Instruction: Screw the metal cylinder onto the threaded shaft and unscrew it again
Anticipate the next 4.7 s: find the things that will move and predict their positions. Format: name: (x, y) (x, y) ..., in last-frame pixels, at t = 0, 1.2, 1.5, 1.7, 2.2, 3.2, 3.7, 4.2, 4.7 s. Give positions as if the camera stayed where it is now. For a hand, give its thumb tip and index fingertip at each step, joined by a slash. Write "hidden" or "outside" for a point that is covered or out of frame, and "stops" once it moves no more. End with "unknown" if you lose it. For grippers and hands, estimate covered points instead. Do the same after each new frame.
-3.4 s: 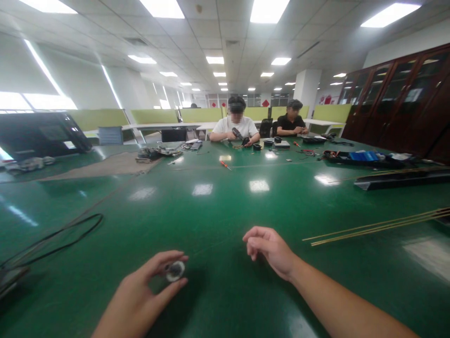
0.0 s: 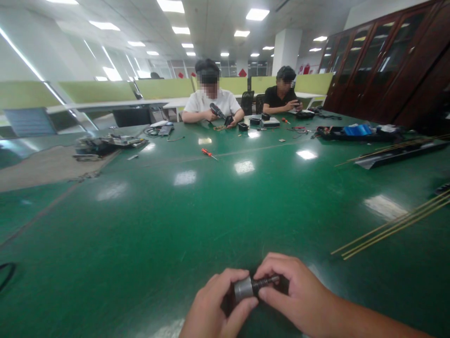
right hand: (261, 293)/(255, 289) (264, 295)/(262, 292) (265, 295)/(264, 292) (265, 296)/(264, 291) (262, 293)/(265, 291) (263, 291)/(266, 289) stops

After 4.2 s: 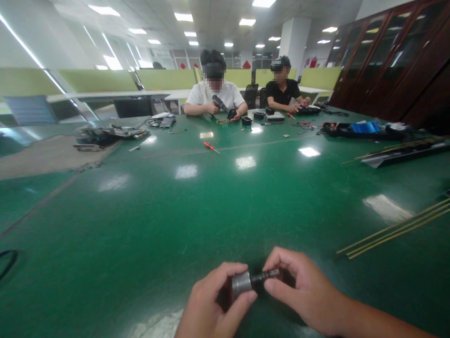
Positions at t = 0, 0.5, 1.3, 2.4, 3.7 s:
silver metal cylinder: (241, 284) (241, 282) (240, 281) (236, 279) (230, 273)
dark threaded shaft: (265, 276) (265, 276) (264, 275) (261, 272) (257, 265)
left hand: (247, 292)/(247, 274) (249, 292)/(248, 274) (248, 292)/(246, 275) (246, 288)/(243, 272) (242, 279)/(238, 267)
right hand: (267, 284)/(270, 284) (268, 283)/(270, 284) (269, 283)/(272, 282) (267, 277)/(272, 277) (272, 265)/(277, 264)

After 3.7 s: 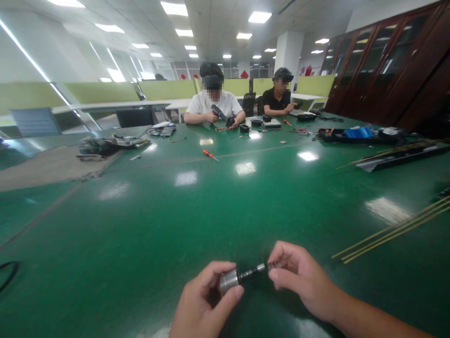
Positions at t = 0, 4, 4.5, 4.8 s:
silver metal cylinder: (229, 280) (203, 304) (241, 267) (242, 268)
dark threaded shaft: (255, 270) (192, 296) (255, 253) (260, 258)
left hand: (240, 285)/(236, 274) (233, 309)/(222, 279) (247, 273)/(247, 248) (250, 274)/(250, 260)
right hand: (268, 270)/(274, 270) (268, 295)/(256, 260) (270, 271)/(261, 237) (270, 276)/(259, 257)

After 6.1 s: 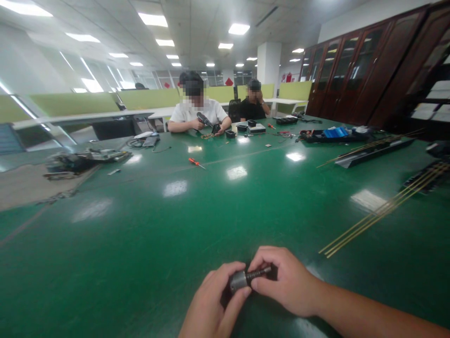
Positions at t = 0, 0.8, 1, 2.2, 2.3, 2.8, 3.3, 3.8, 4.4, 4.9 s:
right hand: (255, 284)/(251, 281) (257, 283)/(254, 282) (257, 283)/(255, 282) (259, 285)/(256, 282) (259, 285)/(256, 282) (254, 283)/(256, 281) (256, 283)/(259, 281) stops

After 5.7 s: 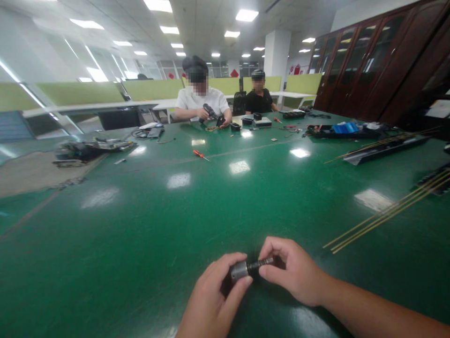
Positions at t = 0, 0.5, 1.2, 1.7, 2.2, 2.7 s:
silver metal cylinder: (239, 270) (239, 271) (237, 270) (236, 268) (234, 268) (230, 268)
left hand: (244, 278)/(246, 261) (244, 279)/(245, 261) (244, 277)/(244, 259) (244, 276)/(244, 260) (242, 272)/(242, 257) (238, 270)/(239, 258)

